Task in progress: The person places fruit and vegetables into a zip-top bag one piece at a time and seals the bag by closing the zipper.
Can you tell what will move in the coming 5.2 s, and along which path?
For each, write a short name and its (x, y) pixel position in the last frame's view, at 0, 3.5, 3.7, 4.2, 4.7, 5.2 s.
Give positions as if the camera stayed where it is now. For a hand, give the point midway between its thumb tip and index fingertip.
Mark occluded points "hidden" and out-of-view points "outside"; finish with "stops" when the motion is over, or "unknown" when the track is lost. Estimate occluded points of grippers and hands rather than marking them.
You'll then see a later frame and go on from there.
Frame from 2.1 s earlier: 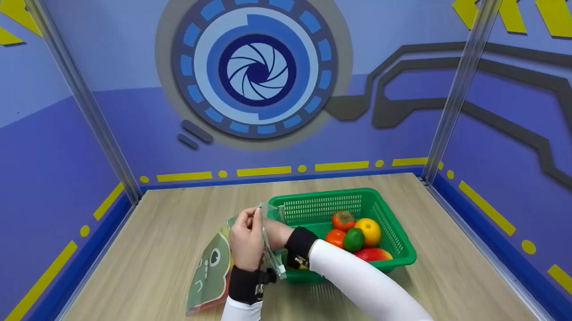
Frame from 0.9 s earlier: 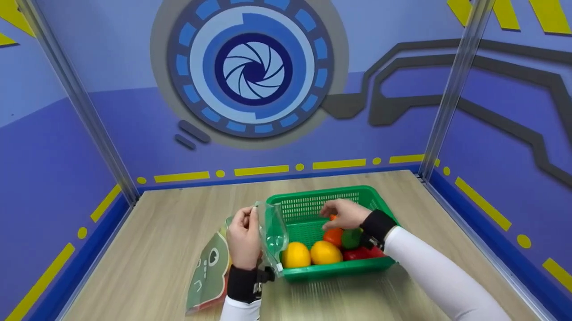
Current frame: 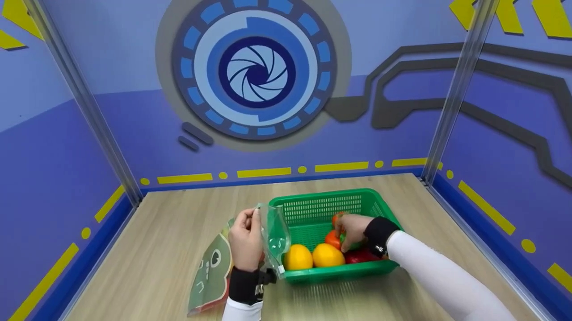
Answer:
right hand: (342, 246) (263, 243) (266, 241) (293, 231) (333, 219) (354, 229)

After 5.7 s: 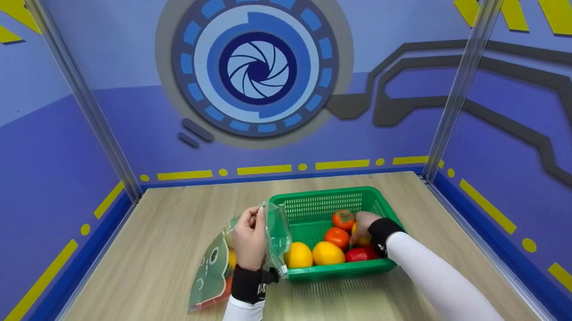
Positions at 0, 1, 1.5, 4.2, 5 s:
round orange: (361, 234) (329, 220) (294, 232) (227, 272) (228, 271)
right hand: (355, 236) (322, 221) (287, 233) (265, 245) (299, 224)

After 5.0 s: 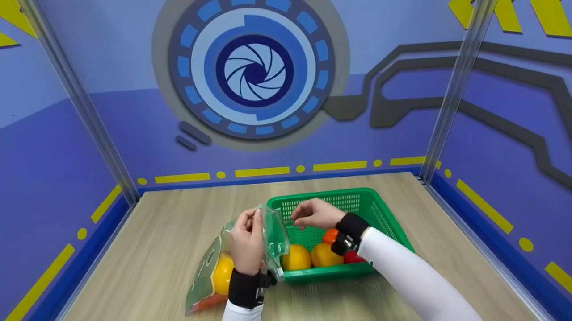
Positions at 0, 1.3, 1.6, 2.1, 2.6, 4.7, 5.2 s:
orange-red persimmon with leafy top: hidden (338, 222) (340, 223) (348, 220) (327, 210) (230, 249) (230, 253)
right hand: (297, 225) (338, 226) (343, 230) (347, 225) (324, 216) (265, 238) (253, 243)

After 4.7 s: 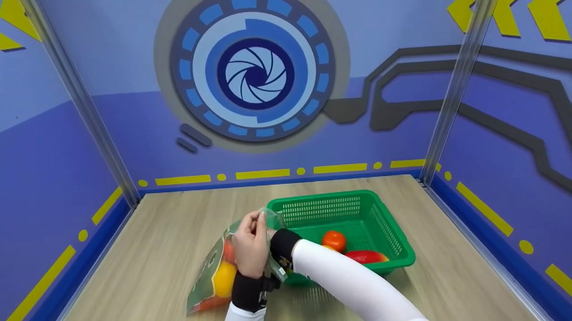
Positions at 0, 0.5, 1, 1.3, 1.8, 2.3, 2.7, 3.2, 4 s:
orange-red tangerine: (334, 242) (334, 242) (334, 242) (334, 242) (334, 242) (334, 242) (332, 241) (333, 236) (320, 218)
right hand: (265, 241) (254, 245) (266, 249) (269, 247) (302, 230) (328, 234) (327, 243) (331, 241) (317, 221)

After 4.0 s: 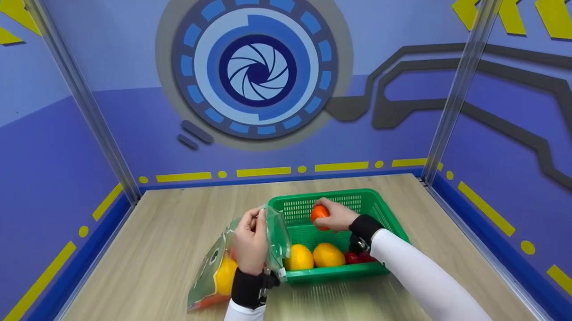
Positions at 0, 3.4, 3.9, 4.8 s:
orange-red tangerine: (321, 217) (229, 243) stops
right hand: (318, 219) (264, 249) (283, 241) (348, 252)

